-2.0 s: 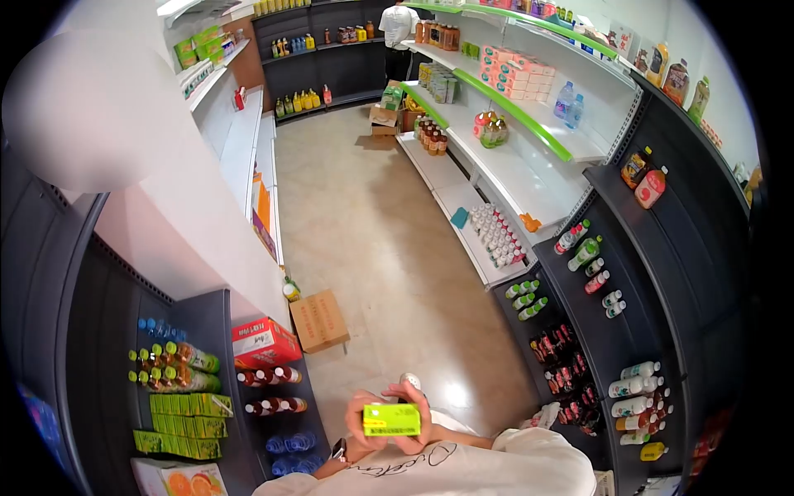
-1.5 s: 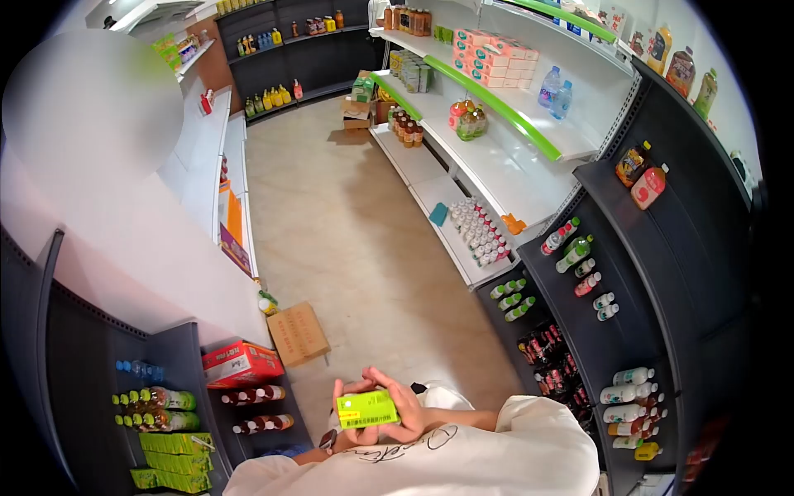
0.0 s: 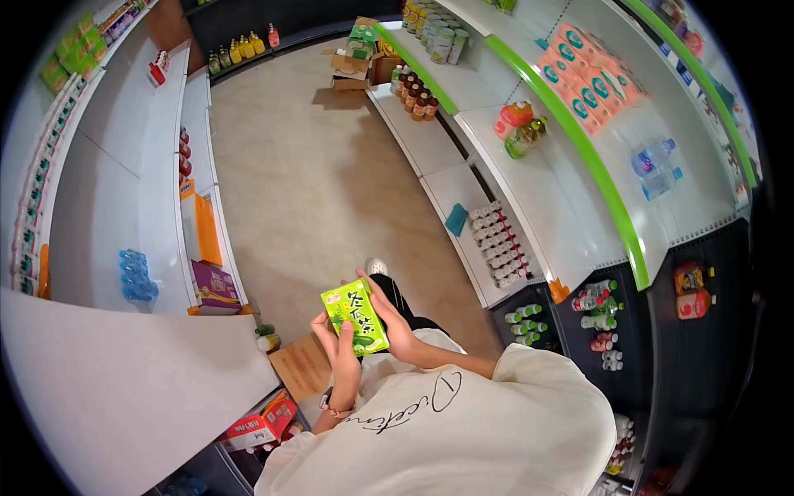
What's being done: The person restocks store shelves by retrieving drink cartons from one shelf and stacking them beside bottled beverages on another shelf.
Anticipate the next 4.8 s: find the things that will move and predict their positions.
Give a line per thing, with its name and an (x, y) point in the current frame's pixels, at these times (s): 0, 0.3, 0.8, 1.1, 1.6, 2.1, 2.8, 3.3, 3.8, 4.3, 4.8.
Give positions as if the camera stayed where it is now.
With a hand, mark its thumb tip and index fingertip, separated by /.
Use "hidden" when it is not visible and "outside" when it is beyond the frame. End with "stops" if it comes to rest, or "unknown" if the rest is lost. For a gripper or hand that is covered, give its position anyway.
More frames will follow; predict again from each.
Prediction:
green drink carton: (355, 317) (370, 219) (386, 141) (376, 102) (388, 46) (400, 11) outside outside outside (490, 2) outside
green drink carton: (505, 4) (505, 4) (505, 4) (505, 4) (505, 4) (505, 4) (510, 6) (509, 5) (507, 9) outside outside
left hand: (346, 319)/(331, 307) (369, 223)/(352, 207) (402, 157)/(377, 139) (381, 116)/(373, 108) (391, 53)/(389, 44) (401, 20)/(400, 12) outside outside outside (488, 1)/outside outside
right hand: (372, 292)/(357, 271) (394, 197)/(385, 185) (398, 130)/(392, 126) (376, 91)/(380, 87) (385, 45)/(392, 36) (397, 7)/outside (501, 4)/(525, 9) (503, 6)/(519, 4) (506, 6)/(516, 10) outside outside

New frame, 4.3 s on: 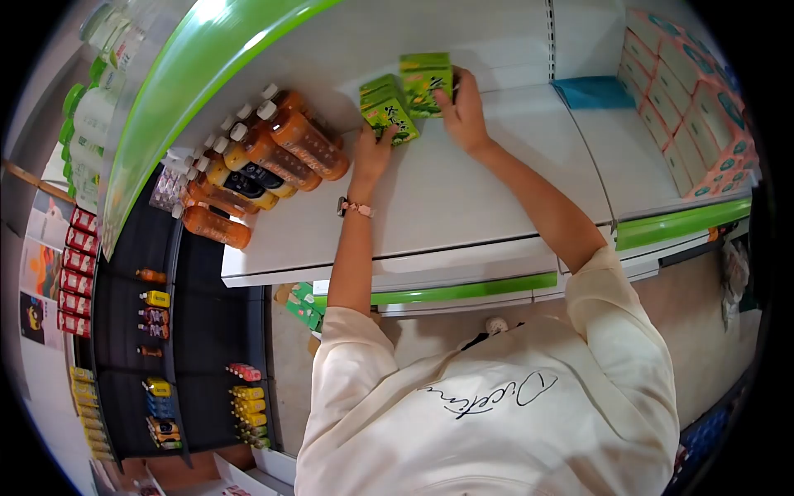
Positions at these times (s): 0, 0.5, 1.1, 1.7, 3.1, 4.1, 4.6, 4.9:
green drink carton: (390, 120) (382, 108) stops
green drink carton: (427, 84) (390, 133) stops
left hand: (396, 125)/(378, 117) (374, 129)/(378, 121) (365, 123)/(366, 117) (368, 139)/(365, 135) (372, 135)/(368, 124) stops
right hand: (435, 85)/(448, 68) (399, 134)/(411, 108) (410, 148)/(412, 120) (422, 155)/(415, 125) (433, 137)/(422, 130) (416, 123)/(422, 127) stops

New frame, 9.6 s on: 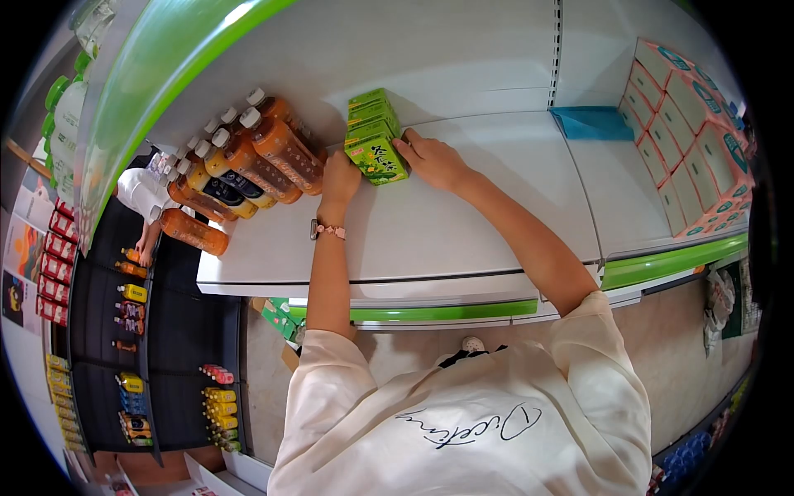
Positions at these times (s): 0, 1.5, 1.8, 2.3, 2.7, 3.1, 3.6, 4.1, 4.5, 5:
right hand: (398, 138)/(411, 146) (398, 139)/(412, 149) (398, 139)/(411, 148) (398, 138)/(412, 148) (398, 139)/(412, 148) (398, 139)/(408, 144) (398, 139)/(411, 147) (398, 138)/(411, 147) (397, 140)/(409, 144) (392, 172)/(403, 147)

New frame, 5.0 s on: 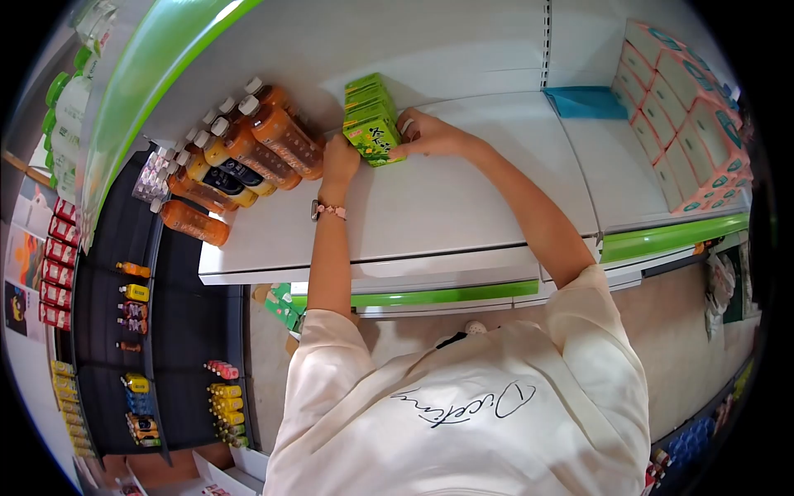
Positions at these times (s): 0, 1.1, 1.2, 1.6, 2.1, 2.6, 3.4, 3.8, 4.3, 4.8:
left hand: (355, 134)/(352, 134) (328, 110)/(363, 99) (329, 108)/(362, 95) unknown
right hand: (390, 153)/(400, 129) (415, 90)/(423, 87) (415, 83)/(415, 86) (388, 92)/(376, 98) (410, 102)/(409, 98) (488, 331)/(493, 319) (515, 445)/(515, 442) (551, 465)/(548, 463) (545, 467)/(542, 465) (586, 481)/(581, 479)

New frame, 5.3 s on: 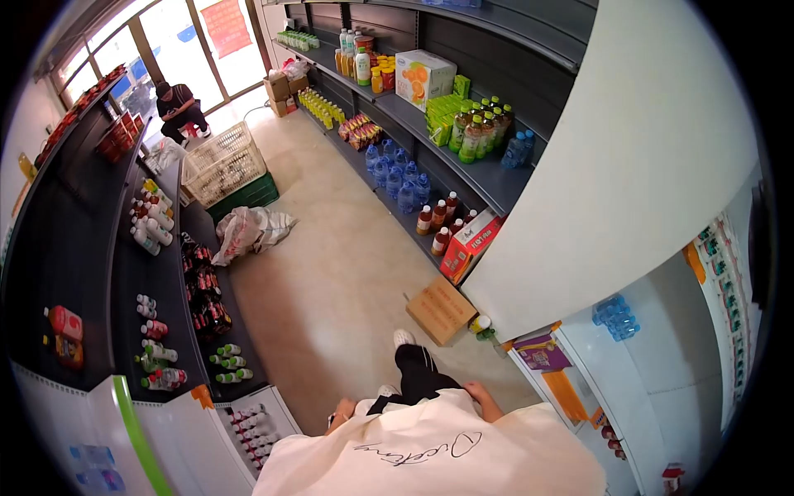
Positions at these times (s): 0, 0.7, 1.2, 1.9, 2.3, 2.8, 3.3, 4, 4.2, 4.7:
left hand: (355, 397)/(355, 397) (329, 304)/(331, 307) (312, 289)/(313, 293) (340, 207)/(342, 210) (384, 164)/(387, 164) (430, 122)/(442, 111) (435, 133)/(446, 121) stops
right hand: (459, 384)/(461, 386) (420, 276)/(421, 279) (430, 280)/(432, 284) (392, 203)/(396, 202) (414, 158)/(422, 153) (432, 133)/(446, 122) (439, 136)/(446, 124) stops

